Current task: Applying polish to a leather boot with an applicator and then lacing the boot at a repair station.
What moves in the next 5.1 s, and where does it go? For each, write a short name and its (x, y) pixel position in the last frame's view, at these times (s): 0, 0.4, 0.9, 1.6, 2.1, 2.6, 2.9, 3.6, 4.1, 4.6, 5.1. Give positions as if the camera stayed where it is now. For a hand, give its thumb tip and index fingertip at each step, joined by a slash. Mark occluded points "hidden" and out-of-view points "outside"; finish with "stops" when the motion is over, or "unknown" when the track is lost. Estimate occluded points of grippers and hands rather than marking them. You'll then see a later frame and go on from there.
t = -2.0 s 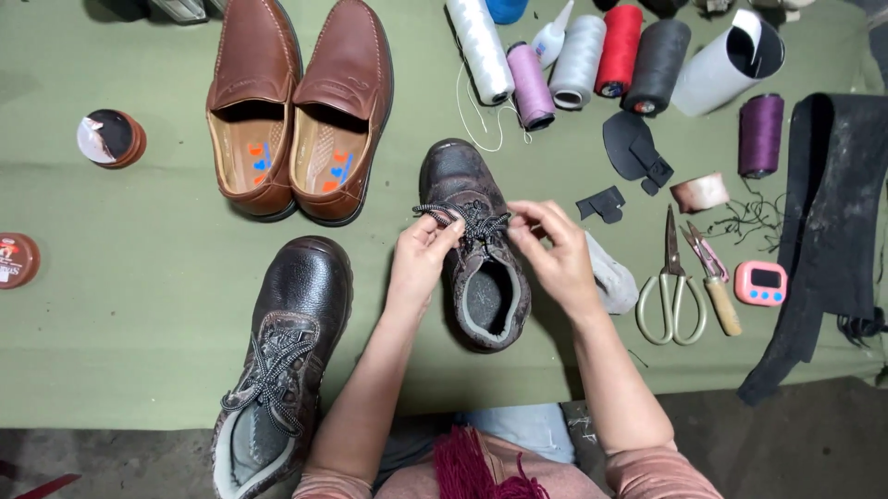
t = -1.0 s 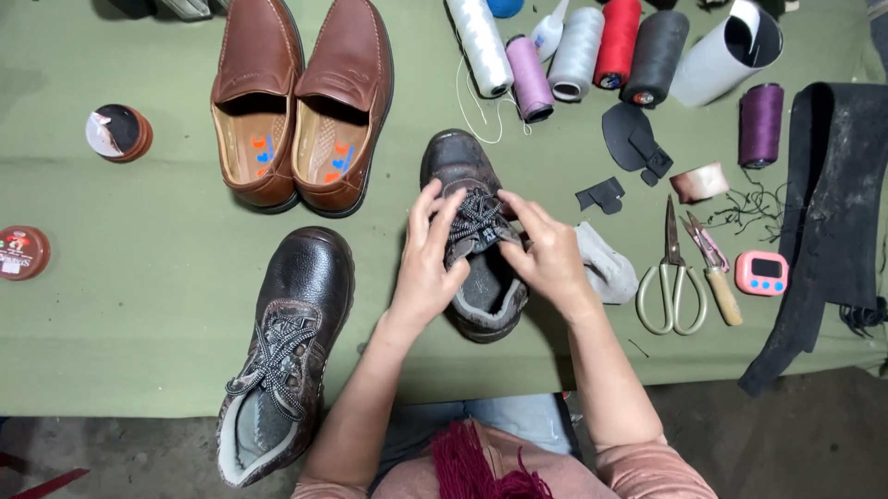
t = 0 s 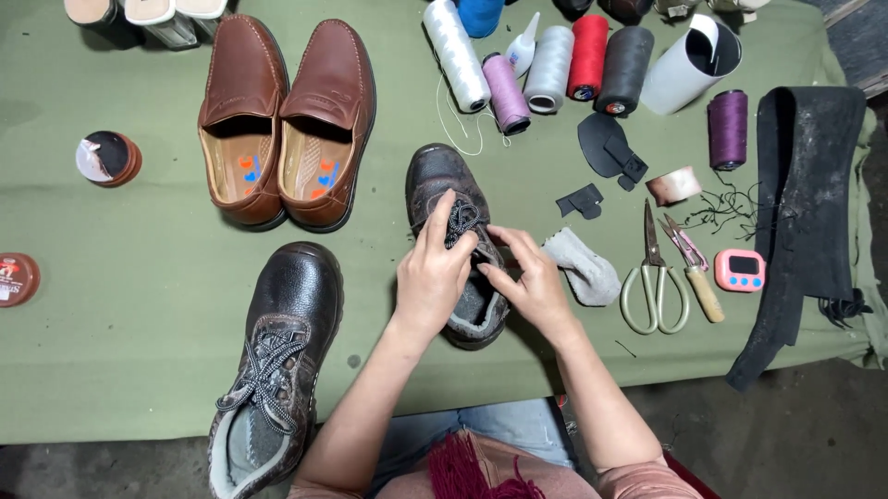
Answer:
scuffed dark leather lace-up boot: (457, 243) (456, 243) (472, 231) (475, 231) (526, 254) (543, 251) (544, 248) (543, 250) (539, 250) (537, 250) (527, 256)
left hand: (463, 249)/(467, 241) (469, 264)/(465, 245) (439, 261)/(399, 209) (504, 267)/(413, 183) (497, 264)/(477, 214) (519, 240)/(509, 225) (508, 235)/(507, 227) (515, 245)/(506, 235) (506, 240)/(495, 238) (483, 251)/(462, 207) (508, 317)/(463, 256)
right hand: (480, 267)/(488, 227) (481, 276)/(495, 215) (517, 277)/(520, 248) (541, 284)/(600, 164) (574, 253)/(633, 157) (594, 251)/(640, 162) (599, 251)/(642, 163) (595, 252)/(638, 165) (596, 254)/(642, 166) (599, 254)/(642, 167) (606, 256)/(642, 183)

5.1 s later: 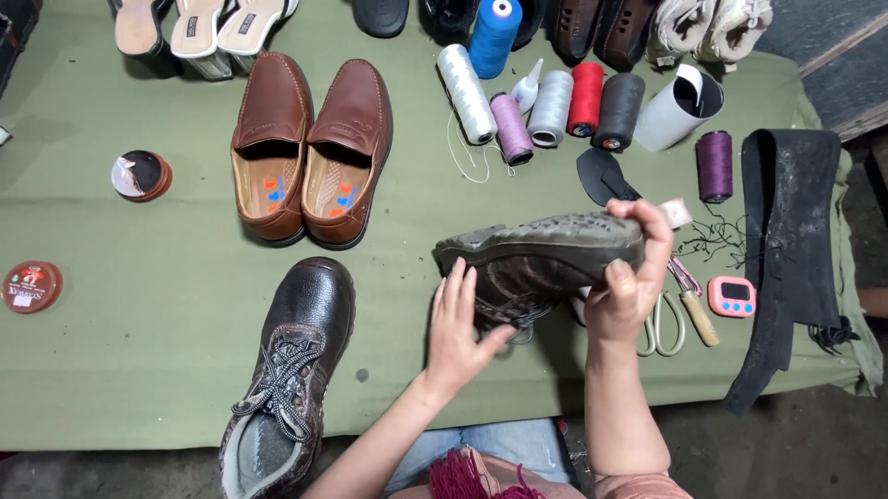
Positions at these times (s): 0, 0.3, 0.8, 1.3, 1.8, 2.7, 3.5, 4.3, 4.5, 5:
scuffed dark leather lace-up boot: (534, 269) (493, 308) (433, 248) (462, 243) (476, 232) (444, 231) (446, 233) (476, 233) (486, 227) (478, 236)
left hand: (514, 329)/(473, 270) (436, 323)/(442, 280) (462, 267)/(371, 236) (470, 274)/(395, 199) (479, 253)/(439, 197) (423, 254)/(406, 206) (436, 256)/(403, 196) (438, 243)/(423, 202) (461, 264)/(435, 204) (458, 258)/(456, 216)
right hand: (607, 265)/(638, 203) (493, 393)/(530, 343) (384, 371)/(389, 305) (526, 267)/(538, 226) (494, 283)/(519, 239) (435, 337)/(489, 257) (435, 354)/(492, 265) (533, 295)/(523, 258) (545, 285)/(527, 268) (530, 286)/(535, 254)

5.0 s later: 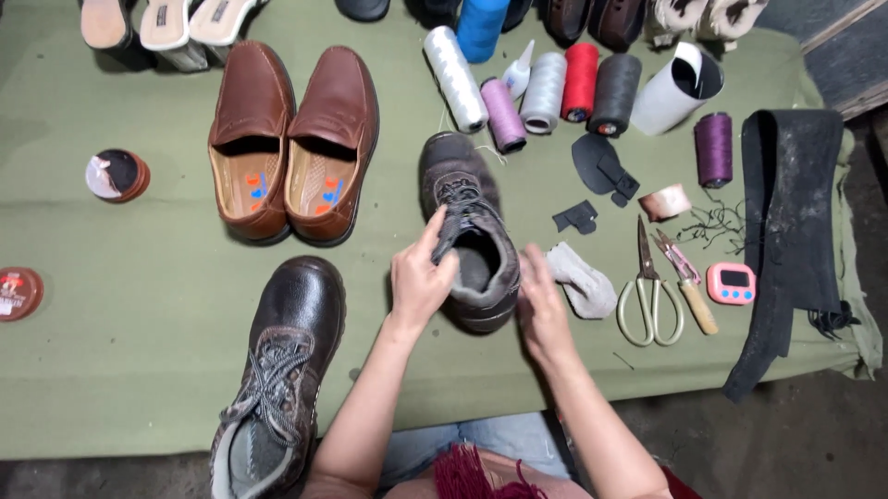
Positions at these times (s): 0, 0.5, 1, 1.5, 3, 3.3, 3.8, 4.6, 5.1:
left hand: (448, 254)/(444, 211) (455, 269)/(448, 219) (449, 267)/(442, 222) (450, 277)/(430, 227) (432, 265)/(431, 241) (430, 267)/(431, 240) (429, 268)/(431, 241) (429, 267)/(431, 241) (424, 257)/(416, 231)
right hand: (524, 280)/(528, 246) (467, 252)/(457, 199) (477, 241)/(462, 207) (485, 263)/(493, 206) (598, 176)/(616, 153) (612, 193)/(627, 179) (577, 178)/(599, 153) (607, 178)/(609, 155) (534, 236)/(544, 204)

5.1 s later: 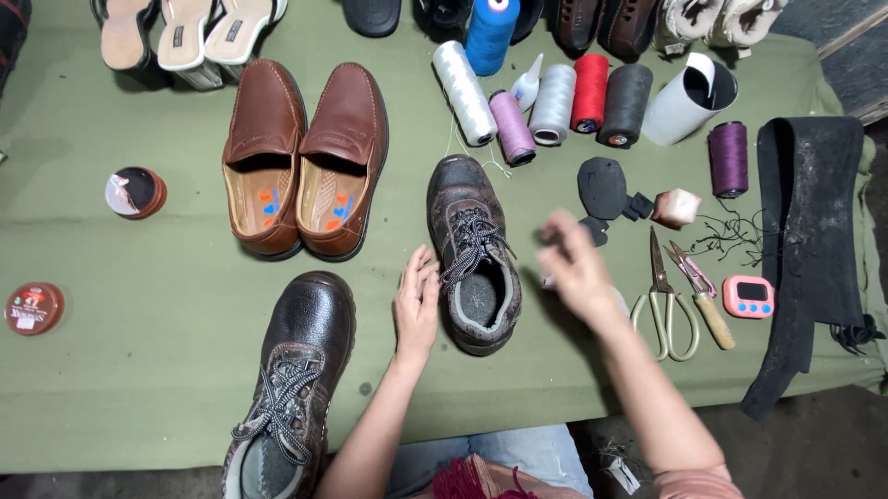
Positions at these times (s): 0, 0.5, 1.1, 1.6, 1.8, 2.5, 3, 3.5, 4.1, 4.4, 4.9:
scuffed dark leather lace-up boot: (473, 254) (462, 264) (430, 273) (436, 281) (437, 280) (446, 283) (441, 264) (459, 268) (471, 271) (476, 269) (459, 275)
wooden-handled awl: (710, 316) (710, 316) (710, 316) (710, 316) (710, 316) (710, 316) (712, 300) (711, 303) (590, 300) (587, 293) (544, 316)
left hand: (430, 276)/(422, 248) (424, 305)/(428, 297) (426, 312)/(444, 300) (428, 307)/(462, 289) (426, 303)/(465, 281) (463, 310)/(491, 287) (425, 310)/(444, 288) (418, 319)/(426, 296) (449, 325)/(443, 299) (442, 327)/(432, 300) (472, 348)/(424, 293)
right hand: (541, 252)/(551, 219) (511, 295)/(523, 257) (440, 382)/(441, 345) (467, 283)/(476, 258) (478, 257)/(476, 256) (569, 292)/(567, 288) (698, 297)/(719, 276) (711, 300)/(717, 292) (602, 299)/(618, 279) (596, 294)/(610, 269) (545, 316)/(552, 297)

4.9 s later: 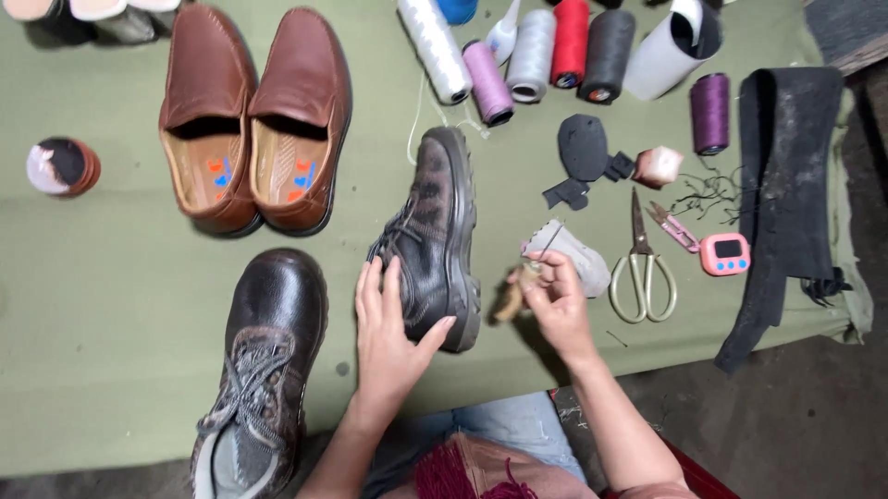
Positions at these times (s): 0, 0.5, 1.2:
wooden-handled awl: (523, 281) (565, 266) (647, 237)
small white glue bottle: (501, 36) (501, 36) (545, 140)
left hand: (449, 317)/(396, 261) (457, 301)/(423, 254) (457, 302)/(423, 258)
right hand: (524, 281)/(531, 261) (588, 158)/(603, 135) (534, 149)/(546, 132)

